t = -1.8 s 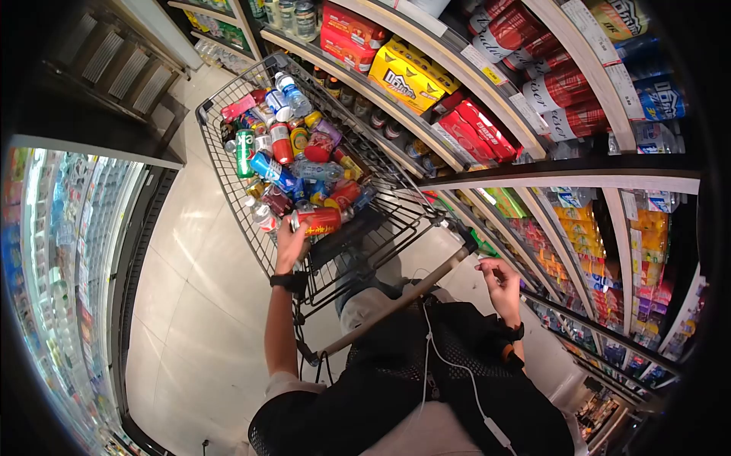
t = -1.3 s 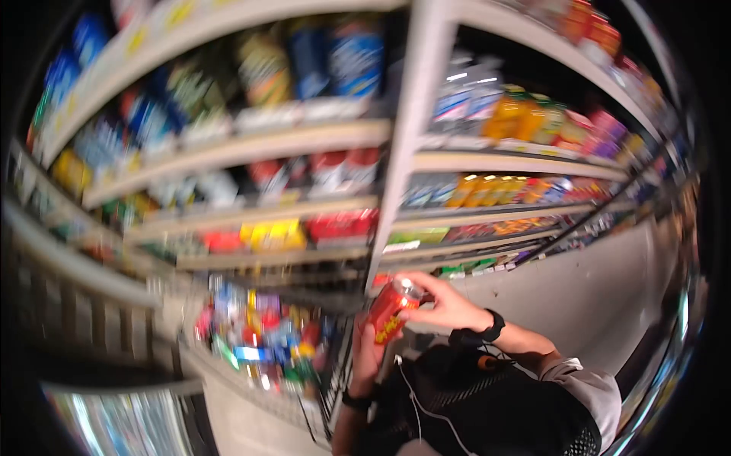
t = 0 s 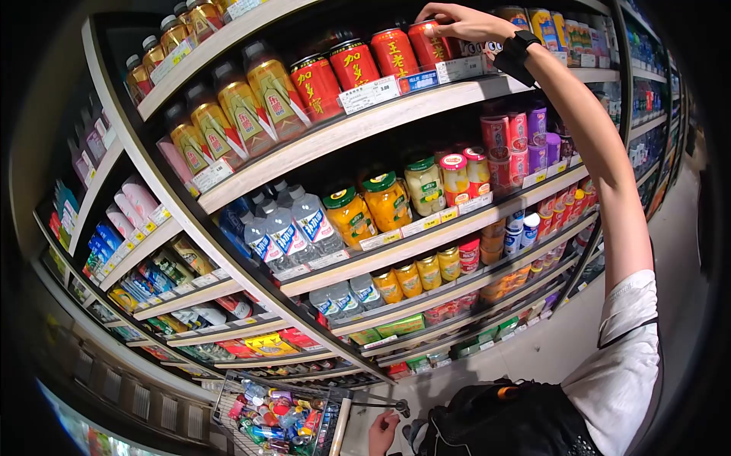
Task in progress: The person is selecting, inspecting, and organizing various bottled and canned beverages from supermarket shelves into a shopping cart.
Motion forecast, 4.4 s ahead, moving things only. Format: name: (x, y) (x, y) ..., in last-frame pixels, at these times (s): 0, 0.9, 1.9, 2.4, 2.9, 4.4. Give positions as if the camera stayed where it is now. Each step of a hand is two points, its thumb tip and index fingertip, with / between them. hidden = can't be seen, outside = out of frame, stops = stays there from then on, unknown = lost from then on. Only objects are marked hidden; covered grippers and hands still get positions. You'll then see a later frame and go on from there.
wire shopping cart: (286, 420) (286, 420) (291, 430) (277, 425) (270, 421) (295, 416)
red herbal tea can: (431, 46) (413, 52) hidden hidden hidden hidden
left hand: (395, 418)/(394, 412) (387, 431)/(380, 424) outside outside outside outside
right hand: (425, 34)/(419, 24) (450, 90)/(432, 75) (351, 408)/(352, 400) (336, 413)/(333, 406) (320, 402)/(315, 398) (349, 443)/(346, 427)

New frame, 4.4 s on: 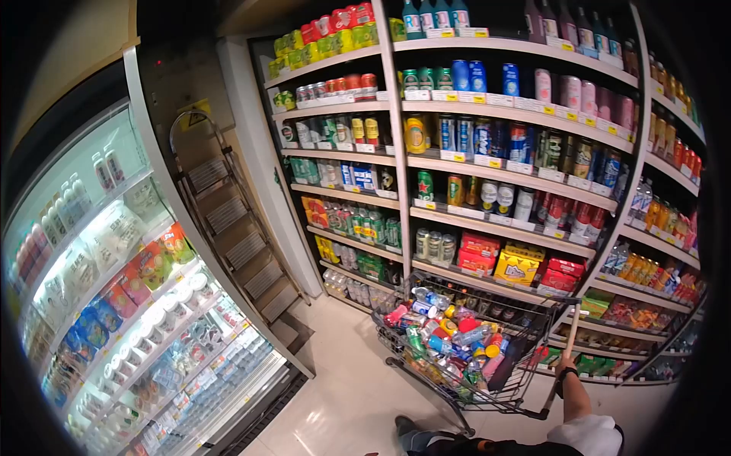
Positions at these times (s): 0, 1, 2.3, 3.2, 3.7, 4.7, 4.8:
tall blue and orange beer can: (469, 336) (469, 336) (469, 336) (437, 305) (417, 284) (348, 241) (355, 236)
left hand: outside/(377, 454) (319, 349)/(318, 347) (297, 290)/(298, 296) (320, 268)/(321, 272) (331, 248)/(335, 253) (329, 234)/(345, 225) (338, 226)/(352, 224)
right hand: (558, 365)/(561, 349) (445, 353)/(450, 345) (416, 312)/(427, 319) (429, 336)/(436, 336) (413, 268)/(423, 273) (368, 226)/(358, 238) (370, 216)/(367, 225)

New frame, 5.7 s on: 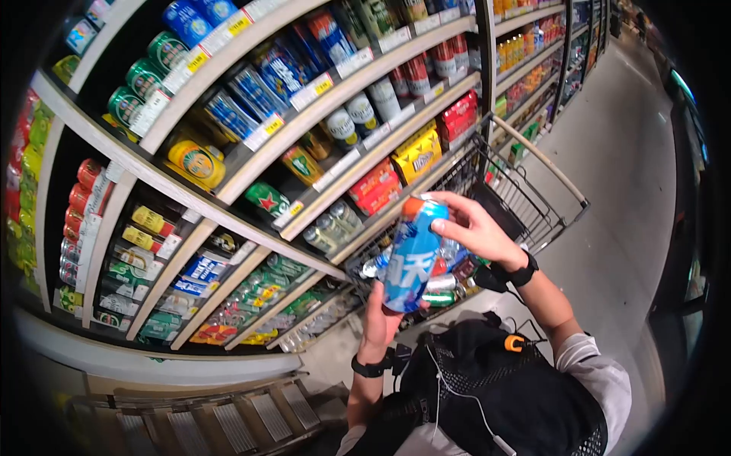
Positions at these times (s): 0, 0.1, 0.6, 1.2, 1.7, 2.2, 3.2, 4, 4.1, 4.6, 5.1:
tall blue and orange beer can: (412, 255) (410, 251) (376, 189) (400, 118) (397, 132) (400, 143) (374, 147) (383, 147) (383, 146) (399, 150) (402, 146)
left hand: (375, 279)/(406, 267) (376, 279)/(403, 264) (342, 227)/(356, 207) (385, 162)/(370, 147) (383, 166)/(422, 164) (410, 182)/(399, 163) (346, 178)/(408, 160) (372, 181)/(419, 170) (373, 181)/(419, 171) (371, 175)/(421, 160) (377, 179)/(407, 169)
right hand: (435, 222)/(422, 196) (427, 221)/(414, 185) (369, 172)/(365, 112) (403, 145)/(410, 76) (414, 128)/(394, 90) (415, 143)/(399, 83) (411, 115)/(389, 75) (407, 120)/(386, 79) (407, 121)/(386, 79) (410, 118)/(391, 78) (405, 118)/(396, 78)

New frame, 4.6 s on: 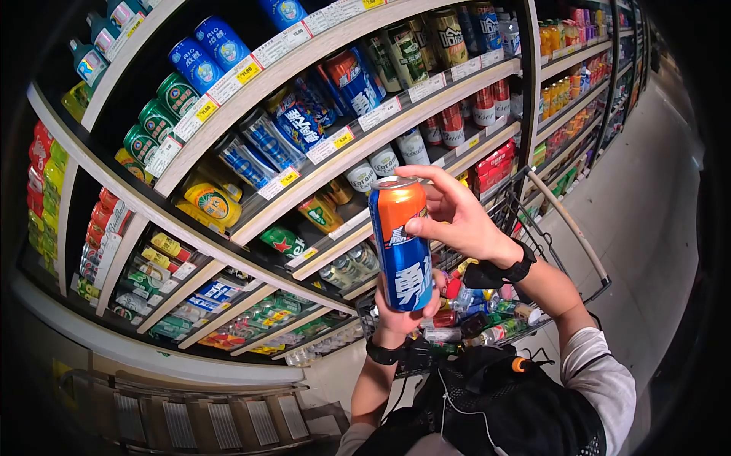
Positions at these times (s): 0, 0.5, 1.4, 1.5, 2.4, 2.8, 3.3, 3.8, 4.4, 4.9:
tall blue and orange beer can: (402, 244) (407, 239) (395, 224) (395, 226) (390, 59) (379, 68) (376, 73) (375, 76) hidden hidden
left hand: (372, 260)/(427, 249) (377, 267)/(413, 252) (365, 246)/(415, 238) (363, 243)/(412, 234) (400, 356)/(390, 351) (418, 383)/(408, 380) (413, 394)/(412, 391) (415, 402)/(416, 399) (411, 406)/(411, 405) (391, 428)/(391, 424)
right hand: (411, 227)/(402, 168) (406, 224)/(407, 169) (403, 193)/(380, 154) (398, 199)/(378, 161) (390, 58)/(399, 23) (382, 68)/(386, 33) (376, 62)/(373, 38) (368, 51)/(382, 38) (375, 53)/(378, 40) (441, 320)/(440, 310)

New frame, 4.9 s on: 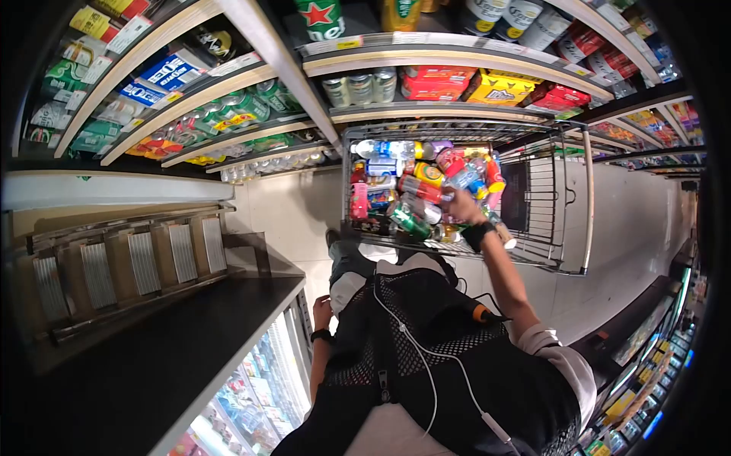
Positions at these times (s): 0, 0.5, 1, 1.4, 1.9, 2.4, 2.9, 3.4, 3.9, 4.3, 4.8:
wire shopping cart: (463, 192) (453, 189) (456, 194) (458, 194) (469, 193) (477, 193) (479, 195) (494, 189) stops
left hand: (328, 298)/(328, 292) (260, 291)/(263, 287) (263, 297)/(267, 294) (267, 286)/(270, 284) (265, 265)/(268, 262) (262, 237)/(265, 234) (258, 188)/(262, 181) outside outside outside outside
right hand: (441, 199)/(442, 187) (402, 236)/(408, 241) (418, 244)/(422, 244) (424, 250)/(430, 247) (433, 253)/(439, 248) (434, 258)/(439, 257) (436, 253)/(444, 255) (424, 193)/(432, 201) (412, 211)/(433, 208) (415, 208)/(433, 210) (444, 195)/(461, 184)

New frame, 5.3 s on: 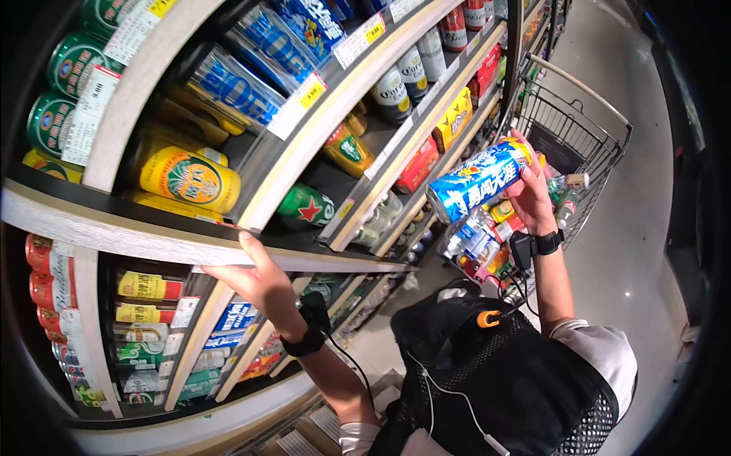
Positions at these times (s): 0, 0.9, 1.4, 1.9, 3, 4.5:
blue beer can with yellow top: (480, 180) outside outside outside outside hidden
left hand: (241, 229)/(196, 241) (250, 239)/(207, 239) (255, 236)/(210, 243) (255, 236)/(210, 245) unknown
right hand: (523, 166)/(512, 130) outside outside outside outside (523, 261)/(525, 255)

